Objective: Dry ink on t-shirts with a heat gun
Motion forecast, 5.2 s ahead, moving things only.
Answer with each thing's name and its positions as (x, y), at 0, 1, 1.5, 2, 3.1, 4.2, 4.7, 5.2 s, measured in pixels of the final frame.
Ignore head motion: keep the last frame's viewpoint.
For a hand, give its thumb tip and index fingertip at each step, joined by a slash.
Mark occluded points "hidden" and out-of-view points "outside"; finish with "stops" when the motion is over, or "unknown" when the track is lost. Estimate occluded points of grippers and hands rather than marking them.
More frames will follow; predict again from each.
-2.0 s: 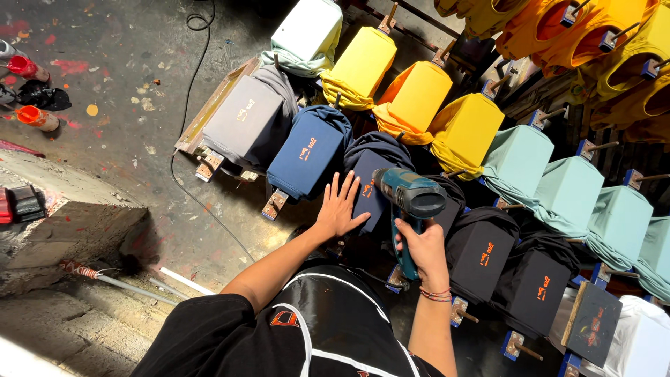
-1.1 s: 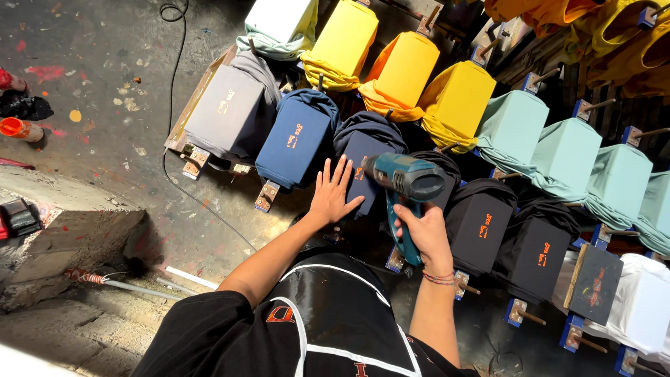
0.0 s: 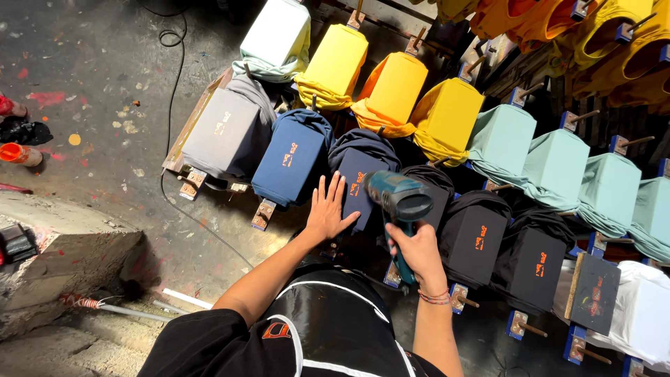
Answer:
teal heat gun: (398, 201) (400, 204) (400, 200) (403, 196) (397, 210) (400, 206) (395, 205) (434, 233)
right hand: (390, 224)/(391, 226) (386, 227)/(390, 228) (388, 225)/(391, 228) (391, 219)/(392, 221) (386, 230)/(389, 232) (388, 226)/(392, 228) (380, 227)/(383, 231) (416, 251)/(418, 254)

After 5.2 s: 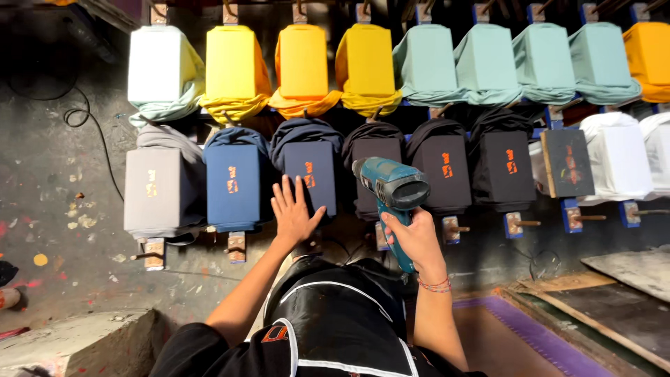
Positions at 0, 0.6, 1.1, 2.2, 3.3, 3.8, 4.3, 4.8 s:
teal heat gun: (392, 190) (458, 174) (445, 177) (436, 165) (442, 170) (436, 172) (434, 174) (450, 160)
left hand: (326, 207)/(299, 177) (401, 209)/(376, 181) (401, 206)/(370, 180) (401, 202)/(372, 175) (407, 201)/(367, 175) (405, 202)/(364, 177) (406, 201)/(369, 176) (409, 195)/(383, 168)
right hand: (382, 215)/(386, 215) (460, 204)/(462, 203) (445, 203)/(449, 205) (435, 192)/(438, 193) (453, 196)/(451, 194) (443, 197)/(444, 197) (439, 200)/(442, 200) (446, 185)/(448, 185)

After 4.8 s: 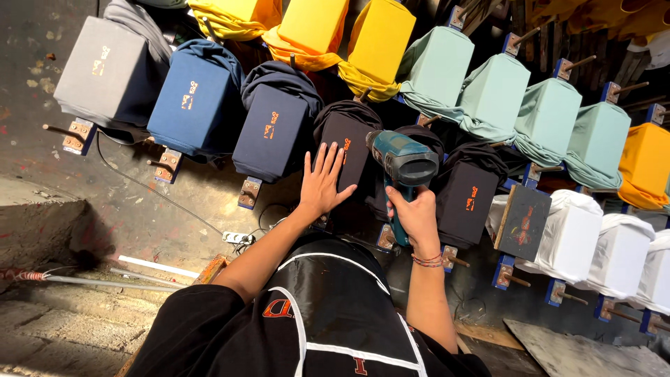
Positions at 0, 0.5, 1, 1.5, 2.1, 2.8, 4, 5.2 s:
teal heat gun: (402, 165) (385, 164) (397, 166) (381, 167) (378, 180) (381, 172) (481, 222) (480, 204)
left hand: (356, 187)/(344, 150) (356, 187)/(334, 148) (355, 189)/(341, 151) (355, 189)/(335, 150) (354, 190)/(333, 151) (354, 190)/(333, 151) (391, 196)/(378, 160) (416, 216)/(404, 177)
right hand: (387, 188)/(390, 190) (376, 188)/(376, 192) (383, 190)/(386, 193) (371, 193)/(373, 197) (369, 202)/(372, 205) (369, 197)/(372, 199) (467, 246)/(467, 244) (464, 227)/(466, 229)

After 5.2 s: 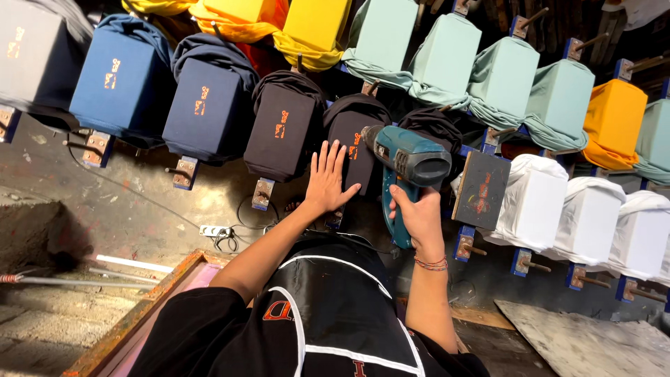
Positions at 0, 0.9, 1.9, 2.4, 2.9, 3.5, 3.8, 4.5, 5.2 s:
teal heat gun: (406, 163) (410, 169) (402, 162) (402, 164) (405, 168) (405, 176) (418, 168) (404, 179) (401, 171)
right hand: (391, 189)/(394, 191) (393, 197)/(397, 197) (388, 189)/(392, 189) (389, 191)/(392, 193) (391, 193)/(394, 196) (392, 200)/(395, 200) (401, 194)/(405, 192) (390, 205)/(394, 205) (387, 198)/(389, 201)

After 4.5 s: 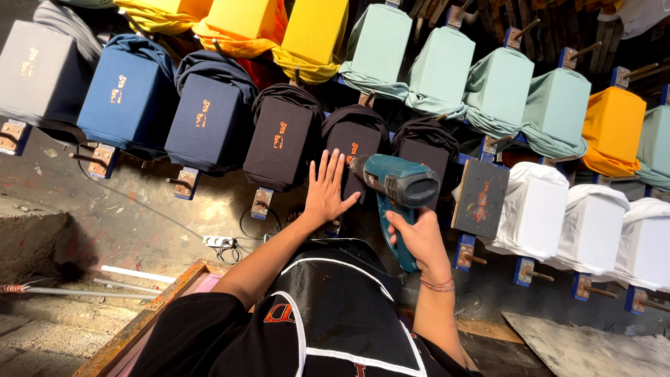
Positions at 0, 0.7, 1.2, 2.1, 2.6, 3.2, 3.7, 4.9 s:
teal heat gun: (399, 186) (396, 178) (397, 174) (401, 176) (506, 221) (493, 207) (484, 206) (485, 200)
left hand: (359, 194)/(342, 155) (361, 195)/(343, 156) (361, 194)/(341, 155) (359, 194)/(342, 156) (373, 196)/(351, 158) (426, 218)/(413, 181) stops
right hand: (386, 212)/(390, 212) (382, 205)/(385, 208) (383, 199)/(387, 201) (380, 202)/(385, 205) (502, 251)/(504, 257) (481, 231)/(482, 233) (475, 234)/(477, 235) (478, 223)/(477, 224)

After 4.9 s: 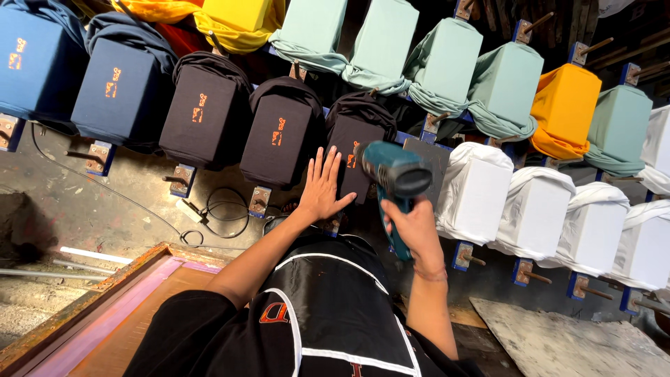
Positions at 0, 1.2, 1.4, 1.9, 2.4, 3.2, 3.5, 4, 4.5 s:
teal heat gun: (394, 176) (409, 178) (405, 180) (399, 190) (397, 193) (399, 187) (400, 172) (395, 189) (398, 194)
right hand: (385, 200)/(387, 201) (392, 204)/(396, 204) (392, 205)/(395, 205) (384, 214)/(387, 212) (385, 216)/(389, 217) (388, 210)/(392, 213) (384, 196)/(387, 199) (381, 215)/(385, 217) (383, 219)/(388, 220)

